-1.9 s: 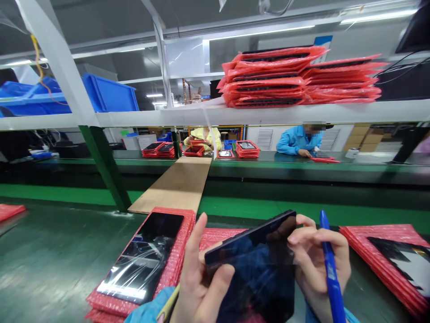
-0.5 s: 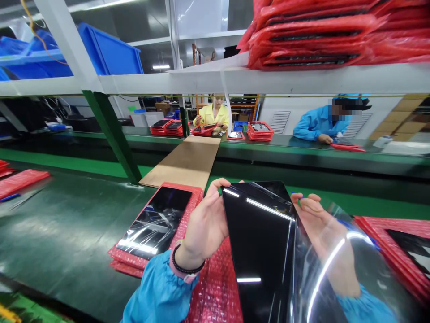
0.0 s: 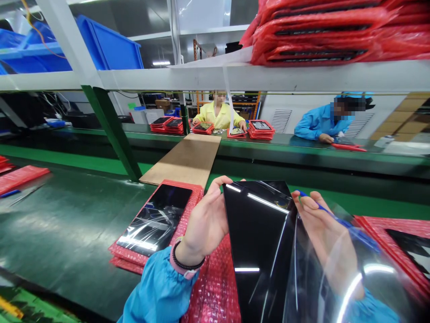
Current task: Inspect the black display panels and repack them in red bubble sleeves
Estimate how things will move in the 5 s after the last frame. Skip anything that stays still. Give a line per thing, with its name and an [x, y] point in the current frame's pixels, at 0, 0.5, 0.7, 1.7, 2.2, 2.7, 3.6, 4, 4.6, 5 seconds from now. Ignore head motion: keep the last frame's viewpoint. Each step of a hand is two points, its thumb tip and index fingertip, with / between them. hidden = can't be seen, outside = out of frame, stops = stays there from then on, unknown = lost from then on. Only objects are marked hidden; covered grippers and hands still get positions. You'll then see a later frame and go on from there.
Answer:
black display panel with clear film: [262, 254] [268, 252] [294, 247] [335, 257] [331, 262] [237, 269] [235, 273] [237, 273] [158, 230] [160, 222]
blue pen: [341, 223] [336, 220] [367, 227] [415, 259] [411, 263] [297, 228] [275, 288] [280, 288] [296, 290] [287, 297]
red bubble sleeve: [216, 280] [216, 280] [216, 280] [216, 280] [216, 280] [216, 280] [216, 280] [216, 280] [160, 240] [161, 231]
left hand: [222, 188]/[228, 182] [235, 200]/[232, 172] [278, 283]/[246, 180] [241, 216]/[254, 186] [264, 231]/[256, 194] [216, 225]/[216, 222] [208, 259]/[207, 247] unknown
right hand: [302, 206]/[314, 195] [297, 206]/[309, 192] [317, 204]/[332, 192] [347, 216]/[388, 207] [345, 213]/[401, 214] [283, 217]/[281, 217] [257, 270]/[250, 261] [260, 268]/[254, 261] [276, 269]/[266, 266] [265, 274]/[252, 271]

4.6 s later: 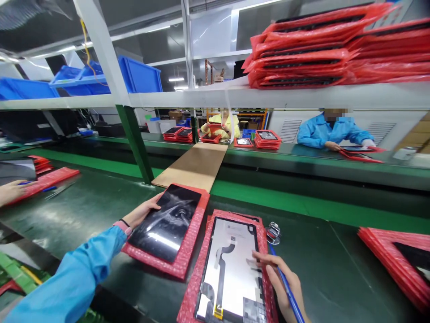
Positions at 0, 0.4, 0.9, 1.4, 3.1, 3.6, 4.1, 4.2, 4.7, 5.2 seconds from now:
black display panel with clear film: [167, 221] [168, 216] [168, 211] stops
black display panel with clear film: [232, 267] [232, 267] [233, 271] [235, 270] [264, 202] [278, 205] [246, 188] [244, 188] [234, 198] [233, 202]
blue pen: [286, 285] [278, 290] [275, 295] [283, 285] hidden hidden [287, 261] [283, 261] [329, 269] [324, 262]
red bubble sleeve: [168, 229] [169, 223] [169, 214] stops
left hand: [165, 206]/[172, 192] [166, 194]/[166, 184] [210, 252]/[212, 243] [226, 256]/[228, 237] [257, 245]/[271, 235] [226, 191]/[223, 197] [200, 176]/[205, 174] [197, 174]/[201, 172] [191, 174]/[192, 177] [191, 177]/[190, 182]
right hand: [269, 265]/[260, 263] [258, 267]/[247, 266] [244, 283]/[260, 301] [254, 268]/[258, 284] unknown

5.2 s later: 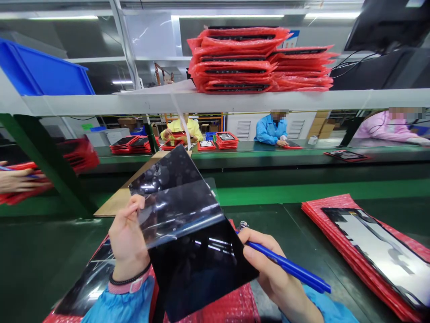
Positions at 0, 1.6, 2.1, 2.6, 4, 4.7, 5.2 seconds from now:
black display panel with clear film: [188, 231] [216, 246] [232, 243] [228, 246] [213, 256] [217, 252] [226, 246]
blue pen: [286, 264] [298, 256] [297, 243] [283, 227] [273, 216] [278, 216] [286, 218]
left hand: [138, 204]/[137, 212] [179, 240]/[196, 249] unknown
right hand: [243, 248]/[236, 245] [260, 234]/[268, 247] [262, 228]/[280, 237] [256, 216]/[274, 212] [257, 213]/[265, 206] [251, 212]/[261, 198] [256, 210]/[266, 197]

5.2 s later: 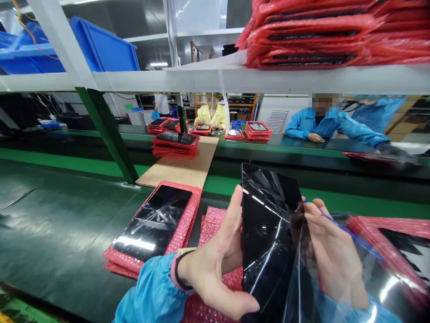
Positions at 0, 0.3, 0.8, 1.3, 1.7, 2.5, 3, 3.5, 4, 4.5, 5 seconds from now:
black display panel with clear film: [274, 244] [280, 246] hidden [231, 286] [228, 281] [201, 288] [153, 222] [150, 226] stops
black display panel with clear film: hidden hidden hidden hidden hidden [231, 279] [231, 279] [231, 279] [232, 282] [235, 282] [244, 250]
blue pen: [346, 231] [352, 232] [377, 254] [300, 229] [290, 230] [279, 281] [286, 286] [286, 304] [280, 299] [296, 296] [337, 287]
red bubble sleeve: [218, 269] [218, 269] [218, 269] [218, 269] [218, 269] [203, 293] [156, 231] [151, 232] stops
left hand: [264, 317]/[239, 185] [254, 265]/[231, 179] [254, 259]/[244, 188] [213, 237]/[211, 220] [216, 255]/[206, 226] [202, 237]/[203, 217] [151, 193]/[155, 192] [211, 234]/[210, 236] [215, 239]/[215, 240] [236, 262]/[233, 241] [225, 217]/[220, 201]
right hand: [302, 212]/[316, 201] [309, 214]/[323, 203] [320, 217]/[367, 210] [283, 217]/[284, 213] [276, 220]/[277, 215] [260, 277]/[256, 268] [277, 262]/[261, 251] [245, 284]/[260, 304] [246, 287]/[264, 305] [265, 272]/[261, 289] [291, 249]/[272, 238]

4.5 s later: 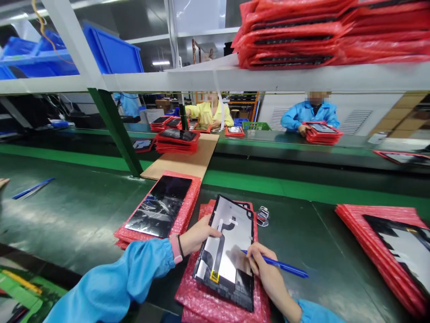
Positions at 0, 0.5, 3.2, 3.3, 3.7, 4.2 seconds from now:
black display panel with clear film: [226, 251] [231, 220] [220, 165] [219, 162] [219, 160] [224, 164]
blue pen: [277, 264] [306, 250] [277, 202] [269, 212] [268, 214] [300, 226]
left hand: [228, 238]/[227, 223] [217, 198]/[215, 187] [181, 166]/[183, 168] [177, 170]/[180, 170] [177, 181]/[178, 181] [170, 165]/[172, 164]
right hand: [252, 245]/[249, 260] [271, 223]/[259, 216] [253, 195]/[272, 172] [246, 197]/[274, 173] [246, 199]/[286, 174] [270, 216]/[272, 177]

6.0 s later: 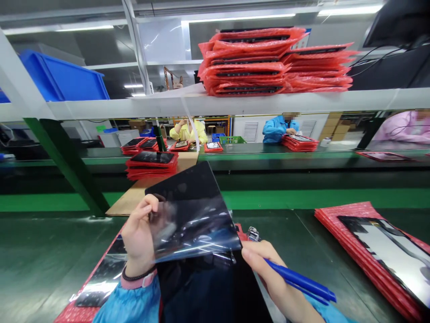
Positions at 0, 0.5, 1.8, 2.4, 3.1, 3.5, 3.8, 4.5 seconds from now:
black display panel with clear film: [198, 251] [202, 258] [227, 266] [238, 262] [240, 259] [237, 262] [238, 265] [237, 269]
blue pen: [299, 281] [277, 289] hidden [300, 251] [288, 239] [291, 226] [289, 221] [290, 222]
left hand: [150, 205]/[151, 212] [145, 216]/[162, 229] [179, 261]/[194, 272] unknown
right hand: [245, 248]/[236, 258] [228, 273]/[224, 260] unknown

